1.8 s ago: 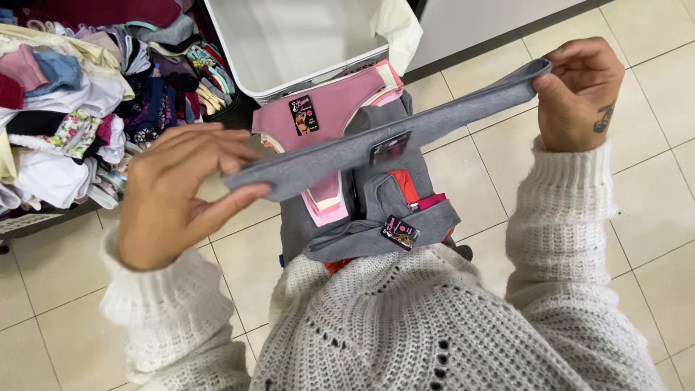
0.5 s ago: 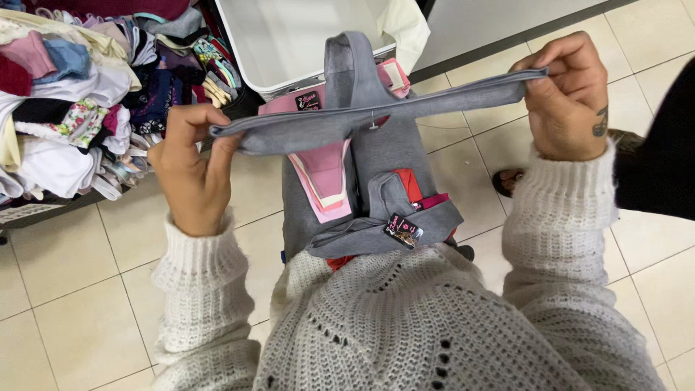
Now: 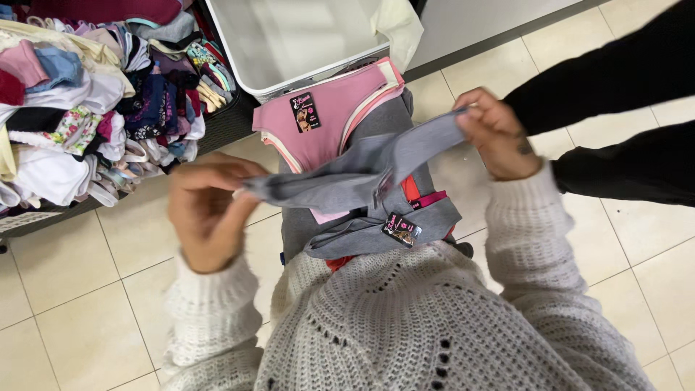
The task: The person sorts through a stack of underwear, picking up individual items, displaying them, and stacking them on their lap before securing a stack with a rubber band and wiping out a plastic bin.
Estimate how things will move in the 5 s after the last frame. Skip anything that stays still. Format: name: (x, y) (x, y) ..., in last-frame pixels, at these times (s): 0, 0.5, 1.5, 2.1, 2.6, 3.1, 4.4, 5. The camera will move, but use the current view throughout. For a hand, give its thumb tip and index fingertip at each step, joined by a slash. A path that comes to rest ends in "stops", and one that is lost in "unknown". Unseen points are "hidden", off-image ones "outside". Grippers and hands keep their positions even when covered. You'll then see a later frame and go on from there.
gray thong with tag: (364, 174) (363, 202) (400, 203) (348, 184) (387, 127) (440, 105) (433, 82) (426, 121)
left hand: (265, 200)/(236, 189) (375, 201)/(365, 208) (352, 185)/(369, 200) (279, 149)/(286, 155) (264, 158)/(248, 159) (287, 146)/(272, 146) (184, 69)/(177, 79) (447, 125)/(406, 118)
right hand: (458, 119)/(456, 109) (374, 219)/(364, 176) (420, 174)/(412, 182) (429, 215)/(402, 178) (499, 106)/(517, 87) (600, 40)/(603, 34) outside/(576, 10) (514, 61)/(490, 24)

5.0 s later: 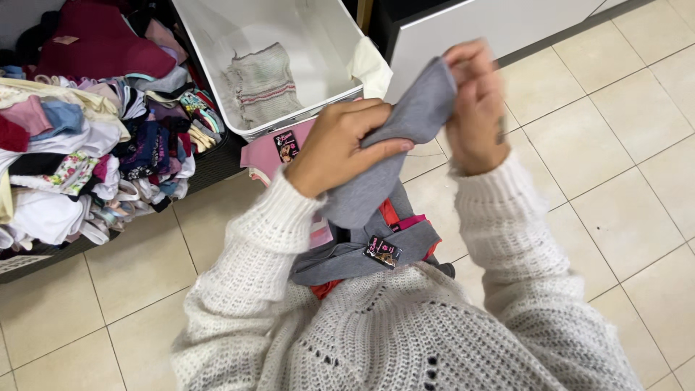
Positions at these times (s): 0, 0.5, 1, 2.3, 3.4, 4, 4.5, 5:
gray thong with tag: (393, 147) (324, 134) (407, 130) (478, 186) (326, 193) (348, 155) stops
dusty pink thong: (277, 154) (277, 154) (277, 154) (277, 154) (277, 154) (293, 121) (274, 116) (221, 49)
left hand: (411, 149)/(377, 146) (303, 95)/(289, 84) (362, 89)/(343, 93) (395, 228)/(427, 170) (223, 190)/(229, 196) (260, 142)/(254, 152) (249, 145)/(240, 143) (131, 116)/(121, 125)
right hand: (458, 94)/(438, 66) (419, 149)/(416, 150) (468, 231)/(477, 220) (513, 126)/(526, 115) (452, 137)/(454, 132) (361, 108)/(366, 104) (343, 105)/(350, 104) (380, 51)/(398, 46)

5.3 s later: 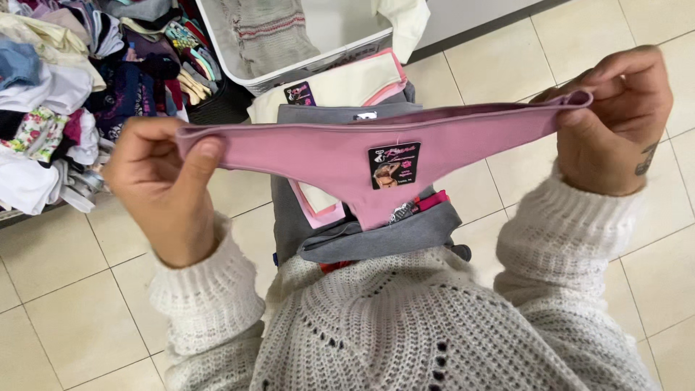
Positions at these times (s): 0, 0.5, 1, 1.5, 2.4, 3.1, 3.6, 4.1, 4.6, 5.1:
gray thong with tag: (382, 238) (398, 235) (390, 236) (455, 203) (541, 145) (573, 193) (596, 162) (586, 174) (571, 191) (539, 149)
dusty pink thong: (380, 157) (586, 223) (468, 232) (557, 157) (640, 269) (679, 297) outside outside outside outside
left hand: (220, 138)/(188, 139) (335, 273)/(336, 245) (317, 254)/(320, 245) (334, 233)/(325, 233) (526, 187)/(487, 147) (541, 178)/(555, 145) (533, 184)/(546, 144) (494, 157)/(500, 141) (485, 190)/(480, 129) (388, 150)/(377, 133)
right hand: (564, 107)/(603, 84) (597, 215)/(570, 218) (447, 218)/(455, 212) (576, 198)/(579, 218) (603, 156)/(644, 183) (642, 193)/(683, 211) (657, 189)/outside outside outside outside

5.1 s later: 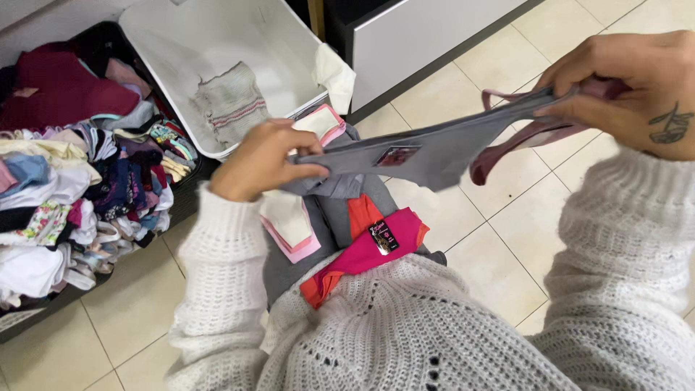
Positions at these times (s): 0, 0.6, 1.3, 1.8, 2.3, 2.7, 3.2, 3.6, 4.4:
gray thong with tag: (429, 150) (343, 191) (449, 200) (396, 188) (308, 185) (330, 177) (322, 170) (332, 168) (328, 175)
dusty pink thong: (527, 136) (460, 182) (537, 180) (487, 160) (462, 175) (432, 189) (403, 183) (411, 194) (440, 240)
left hand: (328, 181)/(317, 170) (261, 240)/(267, 208) (347, 205)/(329, 180) (338, 233)/(332, 193) (255, 255)/(252, 237) (258, 186)/(252, 166) (261, 175)/(244, 169) (280, 197)/(264, 187) (347, 276)/(334, 272)
right hand: (534, 115)/(557, 108) (488, 165)/(478, 138) (524, 204)/(515, 190) (499, 193)/(476, 178) (470, 197)/(460, 182) (402, 144)/(400, 138) (367, 142)/(368, 140) (373, 157)/(380, 152) (409, 226)/(408, 226)

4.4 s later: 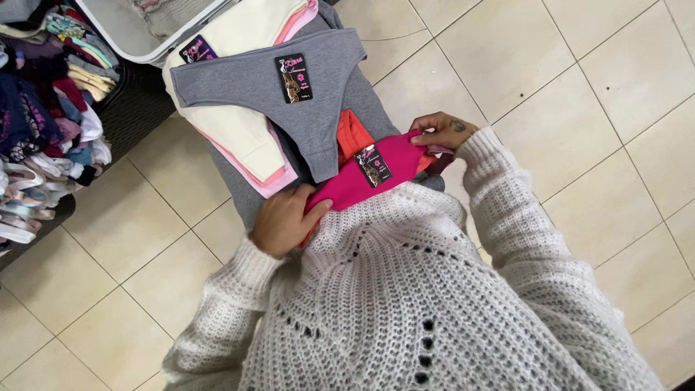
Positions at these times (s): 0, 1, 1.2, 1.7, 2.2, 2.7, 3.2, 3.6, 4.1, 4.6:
dusty pink thong: (438, 161) (524, 118) (489, 114) (440, 104) (403, 115) (396, 114) (431, 147) (436, 160) (470, 142) (606, 104)
magenta thong: (367, 174) (424, 198) (339, 134) (303, 112) (295, 101) (293, 97) (292, 91) stops
orange thong: (352, 137) (352, 137) (352, 137) (352, 137) (352, 137) (352, 137) (359, 169) (362, 173) (373, 171) (370, 113)
left hand: (330, 207)/(315, 201) (318, 232)/(298, 214) (221, 174)/(225, 160) (166, 105)/(165, 111) (195, 78)/(193, 94) (190, 74)/(172, 92) (315, 205)/(313, 195) (313, 216)/(319, 196) (309, 225)/(296, 219) (100, 145)/(103, 136)
right hand: (401, 145)/(401, 144) (576, 128)/(553, 120) (497, 55)/(493, 53) (420, 38)/(420, 40) (347, 35)/(347, 36) (338, 33)/(342, 38) (437, 133)/(421, 128) (397, 148)/(390, 131) (447, 125)/(445, 121) outside

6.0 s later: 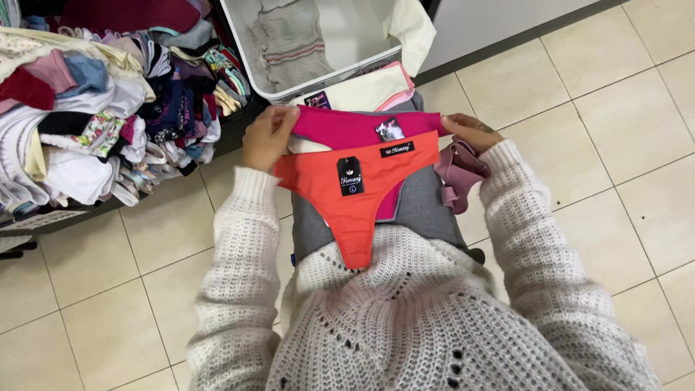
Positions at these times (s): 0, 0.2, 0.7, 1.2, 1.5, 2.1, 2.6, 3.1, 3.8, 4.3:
gray thong with tag: hidden hidden (413, 100) (445, 30) (381, 138) (354, 142) (364, 141) (343, 84) (345, 98) (341, 93)
dusty pink thong: (458, 174) (458, 173) (470, 150) (581, 78) (524, 180) (444, 175) (444, 177) (428, 119) (492, 123) (433, 124)
magenta thong: (364, 129) (369, 131) (371, 131) (429, 53) (371, 193) (347, 181) (347, 181) (329, 127) (337, 136) (337, 136)
orange thong: (351, 190) (351, 190) (351, 190) (351, 190) (351, 190) (329, 221) (333, 147) (351, 205) (310, 76) (311, 94)
left hand: (305, 109)/(292, 109) (324, 119)/(308, 118) (321, 140)/(306, 123) (291, 73)/(274, 69) (254, 171)/(237, 162) (280, 158)/(276, 158) (289, 158)/(280, 164) (253, 112)/(232, 123) (193, 153)/(169, 136) (263, 115)/(260, 114)
right hand: (421, 115)/(426, 119) (418, 124)/(412, 128) (442, 109)/(445, 95) (579, 42)/(589, 29) (510, 139)/(514, 130) (412, 141)/(414, 137) (408, 142)/(421, 137) (395, 76)/(395, 68) (483, 73)/(510, 39) (399, 83)/(403, 79)

